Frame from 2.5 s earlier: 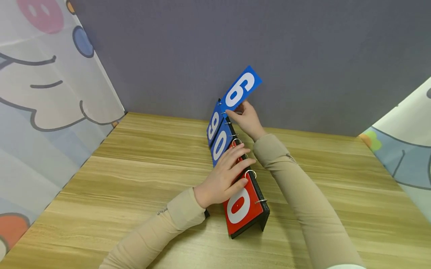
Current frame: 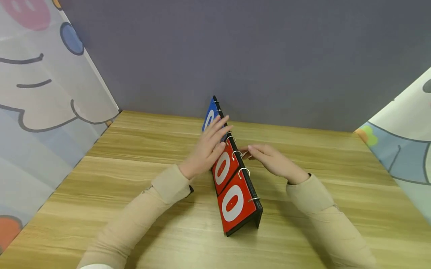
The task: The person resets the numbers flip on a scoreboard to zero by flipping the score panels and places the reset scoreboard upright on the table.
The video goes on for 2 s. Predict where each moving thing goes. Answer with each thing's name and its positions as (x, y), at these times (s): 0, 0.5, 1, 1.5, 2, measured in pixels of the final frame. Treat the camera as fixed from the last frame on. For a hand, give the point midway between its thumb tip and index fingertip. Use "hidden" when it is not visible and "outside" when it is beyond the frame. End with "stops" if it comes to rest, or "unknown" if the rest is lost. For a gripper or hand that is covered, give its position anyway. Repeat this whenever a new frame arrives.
flip scoreboard with blue and red number cards: (226, 158) (224, 157) (229, 149) (232, 148) (231, 144)
left hand: (230, 134) (222, 124) (208, 123) (189, 118) (171, 117)
right hand: (242, 151) (242, 161) (270, 137) (293, 128) (291, 124)

